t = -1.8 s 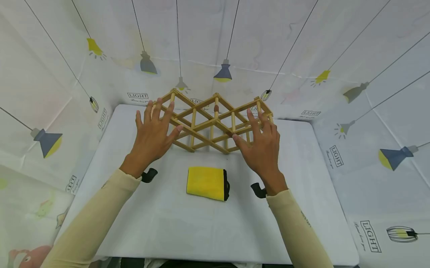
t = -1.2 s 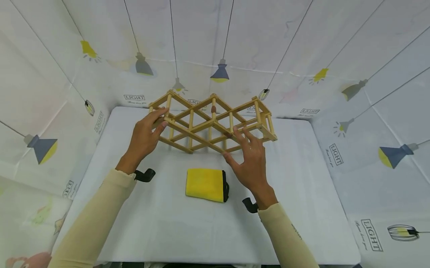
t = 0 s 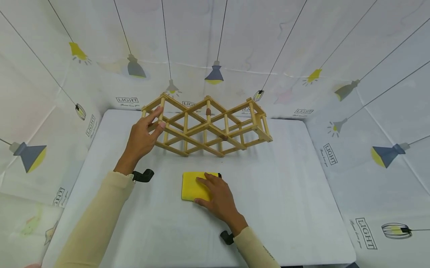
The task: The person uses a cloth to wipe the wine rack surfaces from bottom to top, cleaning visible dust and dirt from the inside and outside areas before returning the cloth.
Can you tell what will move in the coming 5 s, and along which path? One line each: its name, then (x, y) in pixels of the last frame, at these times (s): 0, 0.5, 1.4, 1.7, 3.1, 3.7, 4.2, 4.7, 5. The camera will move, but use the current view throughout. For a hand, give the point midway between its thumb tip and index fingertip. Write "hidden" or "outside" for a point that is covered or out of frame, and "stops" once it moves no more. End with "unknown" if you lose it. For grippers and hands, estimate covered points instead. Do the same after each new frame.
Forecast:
yellow cloth with black trim: (200, 187) (199, 185) (201, 166) (216, 148) (257, 130) (272, 141) (265, 140) (268, 143) (248, 137)
right hand: (201, 189) (203, 185) (212, 166) (227, 152) (264, 135) (277, 143) (270, 142) (274, 145) (254, 138)

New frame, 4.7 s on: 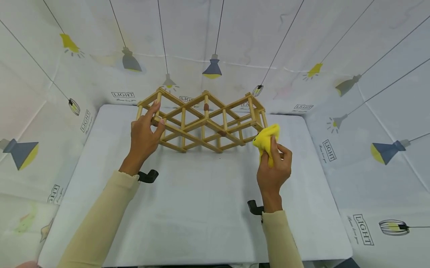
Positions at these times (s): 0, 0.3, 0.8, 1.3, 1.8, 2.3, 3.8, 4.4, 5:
yellow cloth with black trim: (267, 141) (246, 134) (247, 134) (229, 140) (213, 130) (222, 134) (219, 134) (221, 136) (200, 135)
right hand: (273, 142) (252, 135) (254, 136) (236, 140) (220, 134) (229, 138) (228, 137) (229, 137) (207, 138)

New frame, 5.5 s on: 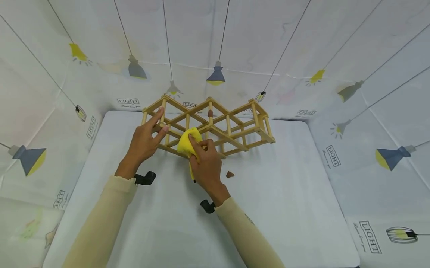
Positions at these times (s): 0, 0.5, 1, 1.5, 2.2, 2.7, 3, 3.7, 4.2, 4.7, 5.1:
yellow cloth with black trim: (189, 144) (190, 148) (191, 148) (171, 142) (164, 138) (185, 155) (169, 139) (160, 142) (156, 144) (152, 144) (148, 151)
right hand: (199, 144) (199, 147) (200, 148) (180, 144) (172, 142) (193, 156) (181, 142) (168, 143) (162, 148) (159, 148) (157, 151)

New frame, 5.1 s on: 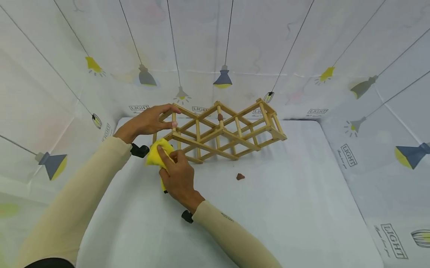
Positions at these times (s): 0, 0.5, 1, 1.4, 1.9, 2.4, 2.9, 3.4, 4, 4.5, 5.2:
yellow cloth with black trim: (159, 155) (161, 162) (183, 167) (161, 156) (191, 159) (190, 160) (193, 159) (195, 156) (206, 157) (227, 162) (234, 157)
right hand: (168, 155) (165, 162) (185, 166) (171, 160) (197, 161) (195, 159) (200, 158) (201, 158) (214, 158) (236, 159) (240, 156)

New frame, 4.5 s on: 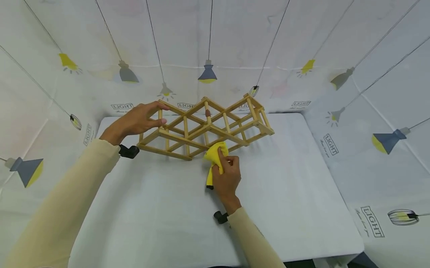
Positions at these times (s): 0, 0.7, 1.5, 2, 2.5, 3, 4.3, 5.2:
yellow cloth with black trim: (216, 158) (223, 153) (233, 150) (231, 149) (268, 151) (248, 158) (227, 159) (197, 162)
right hand: (225, 155) (228, 152) (243, 149) (239, 148) (276, 147) (260, 151) (235, 155) (205, 158)

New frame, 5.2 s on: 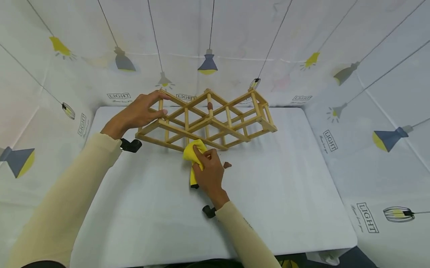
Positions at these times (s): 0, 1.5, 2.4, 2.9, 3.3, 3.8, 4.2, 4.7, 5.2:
yellow cloth with black trim: (195, 156) (183, 163) (196, 160) (194, 164) (210, 157) (206, 157) (230, 160) (223, 160) (223, 165)
right hand: (203, 152) (189, 157) (204, 153) (201, 158) (218, 152) (216, 153) (241, 152) (235, 151) (233, 155)

